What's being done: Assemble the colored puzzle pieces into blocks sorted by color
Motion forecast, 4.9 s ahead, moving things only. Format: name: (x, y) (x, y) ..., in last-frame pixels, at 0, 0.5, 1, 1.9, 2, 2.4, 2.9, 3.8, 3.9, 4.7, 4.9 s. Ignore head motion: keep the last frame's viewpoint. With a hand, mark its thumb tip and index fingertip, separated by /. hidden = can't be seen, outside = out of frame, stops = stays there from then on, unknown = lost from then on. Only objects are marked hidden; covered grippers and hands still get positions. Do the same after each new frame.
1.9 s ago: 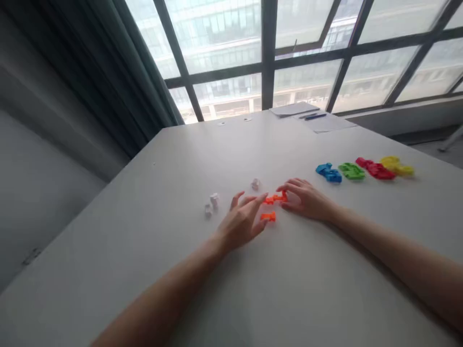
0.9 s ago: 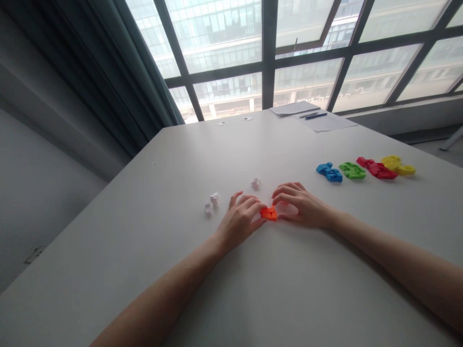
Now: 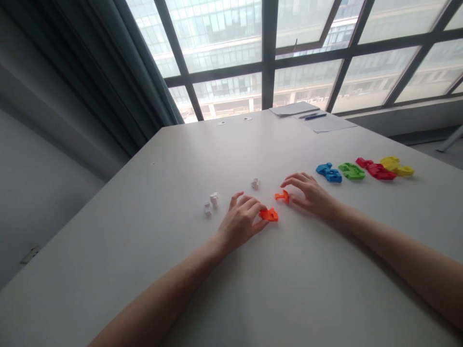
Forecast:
orange puzzle piece: (282, 197) (271, 201) (269, 200) (271, 205) (271, 205) (271, 202) (268, 204) stops
left hand: (268, 219)/(265, 214) (273, 221)/(270, 212) (272, 222)/(267, 214) (266, 217)/(265, 209) (267, 217)/(264, 209) (270, 220)/(265, 212) (272, 222)/(268, 206) (263, 211)/(264, 210) (262, 210)/(262, 208) (258, 209)/(264, 205) (259, 209)/(264, 206)
right hand: (287, 194)/(282, 191) (280, 198)/(277, 197) (276, 202)/(270, 198) (278, 204)/(269, 204) (277, 205)/(269, 203) (278, 203)/(271, 198) (277, 200)/(271, 200) (276, 203)/(266, 199) (278, 202)/(270, 202) (278, 205)/(272, 207) (278, 206)/(272, 207)

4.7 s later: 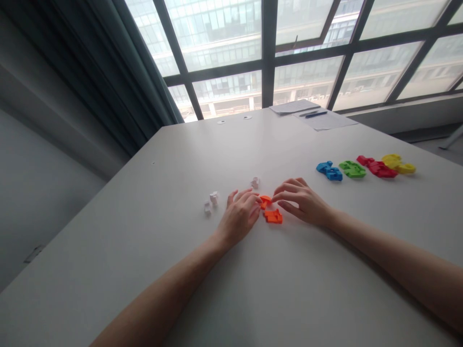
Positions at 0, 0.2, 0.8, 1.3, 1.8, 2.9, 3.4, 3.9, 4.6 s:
orange puzzle piece: (274, 220) (274, 220) (274, 220) (274, 220) (274, 220) (275, 219) (274, 217) (274, 208) (275, 206)
orange puzzle piece: (273, 214) (273, 214) (273, 214) (273, 214) (273, 214) (272, 214) (272, 212) (272, 204) (272, 202)
orange puzzle piece: (265, 201) (265, 201) (265, 201) (265, 201) (265, 201) (265, 201) (265, 201) (265, 201) (282, 190)
orange puzzle piece: hidden hidden (250, 203) (254, 201) (266, 205) (266, 209) (266, 208) (265, 202) (266, 200)
left hand: (258, 208)/(264, 203) (258, 208)/(263, 204) (249, 203)/(256, 196) (256, 203)/(255, 194) (268, 213)/(265, 204) (270, 223)/(268, 204) (267, 218)/(267, 205) (263, 213)/(265, 199) (261, 209)/(266, 196)
right hand: (278, 204)/(272, 205) (278, 205)/(272, 206) (279, 197)/(273, 198) (280, 197)/(275, 196) (275, 209)/(274, 206) (281, 213)/(274, 202) (278, 220)/(275, 209) (279, 209)/(275, 201) (285, 192)/(283, 191)

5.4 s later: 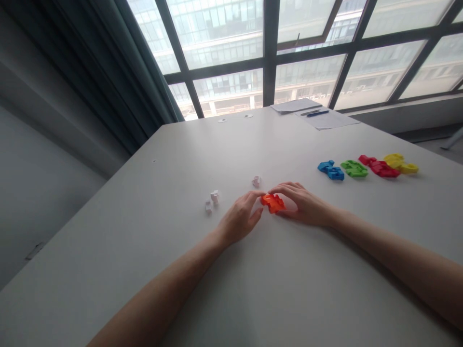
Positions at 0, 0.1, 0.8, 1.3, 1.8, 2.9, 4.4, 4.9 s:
orange puzzle piece: (276, 207) (276, 207) (277, 209) (277, 209) (277, 209) (279, 210) (442, 197) (448, 196)
orange puzzle piece: (274, 204) (274, 204) (275, 205) (275, 205) (275, 205) (277, 205) (435, 195) (442, 192)
orange puzzle piece: (274, 199) (274, 199) (274, 198) (274, 198) (274, 198) (277, 199) hidden (435, 186)
orange puzzle piece: (267, 200) (267, 200) (266, 199) (266, 199) (266, 199) (269, 202) (417, 185) (420, 185)
left hand: (261, 209)/(268, 196) (260, 208)/(268, 196) (252, 206)/(260, 195) (248, 219)/(252, 206) (246, 219)/(252, 208) (247, 218)/(252, 208) (246, 218)/(252, 206) (225, 202)/(226, 187)
right hand: (278, 212)/(270, 197) (278, 212)/(270, 196) (292, 182)/(287, 178) (294, 183)/(287, 180) (291, 186)/(284, 183) (283, 214)/(274, 202) (409, 147)/(400, 159) (266, 193)/(257, 177)

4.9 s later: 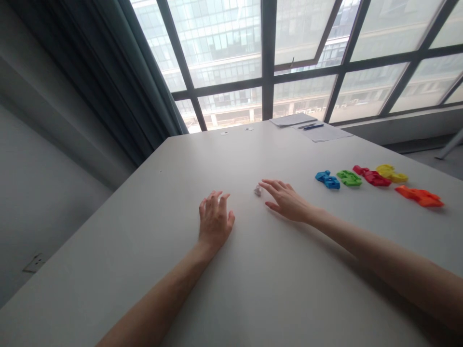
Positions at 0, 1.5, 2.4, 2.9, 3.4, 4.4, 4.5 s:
white puzzle piece: (213, 215) (213, 215) (213, 215) (213, 215) hidden hidden (222, 210)
left hand: (229, 211)/(230, 196) (242, 213)/(247, 205) (251, 220)/(252, 210) (253, 224)/(252, 221) (249, 220)/(248, 218) (221, 214)/(227, 199) (221, 212)/(228, 199)
right hand: (268, 202)/(258, 186) (258, 210)/(256, 211) (257, 215)/(258, 213) (256, 215)/(259, 213) (256, 219)/(258, 216) (265, 210)/(264, 202) (264, 209)/(263, 201)

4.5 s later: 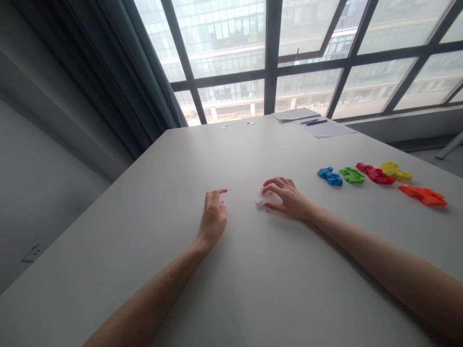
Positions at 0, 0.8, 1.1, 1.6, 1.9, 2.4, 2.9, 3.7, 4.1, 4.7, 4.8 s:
white puzzle piece: (222, 203) (237, 212) (237, 211) (247, 211) (249, 214) (272, 191) (278, 183) hidden hidden hidden hidden
white puzzle piece: hidden hidden (265, 190) (265, 190) (266, 190) (266, 190) (266, 190) (262, 197) stops
left hand: (221, 206)/(228, 193) (242, 213)/(247, 194) (236, 212)/(240, 197) (249, 214)/(247, 200) (252, 219)/(251, 204) (254, 223)/(259, 207) (258, 226)/(262, 209) stops
right hand: (265, 204)/(264, 196) (265, 197)/(262, 195) (270, 187)/(268, 187) (256, 213)/(254, 206) (255, 217)/(256, 212) (278, 190)/(279, 190) (283, 183)/(286, 181) (267, 195)/(267, 194) (267, 195)/(265, 195) (267, 196)/(263, 198) (267, 197)/(263, 198)

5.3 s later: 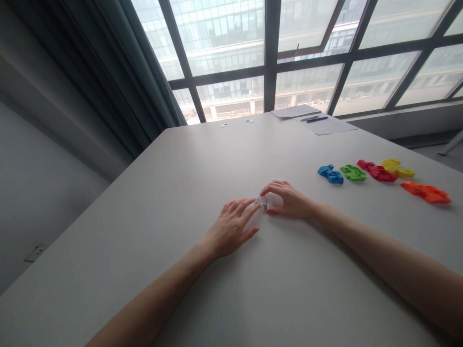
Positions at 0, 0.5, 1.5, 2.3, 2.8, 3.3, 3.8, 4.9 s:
white puzzle piece: hidden hidden (277, 183) (277, 183) (277, 183) (266, 191) (264, 198) (266, 198)
left hand: (257, 228)/(262, 205) (257, 227)/(263, 207) (251, 221)/(256, 205) (257, 226)/(257, 201) (257, 226)/(259, 202) (252, 221)/(255, 202) (251, 220)/(255, 202) (258, 230)/(264, 208)
right hand: (267, 211)/(262, 200) (270, 209)/(262, 200) (267, 211)/(261, 201) (266, 210)/(261, 198) (278, 180)/(275, 177) (270, 191)/(269, 190) (268, 208)/(264, 200) (269, 205)/(259, 192)

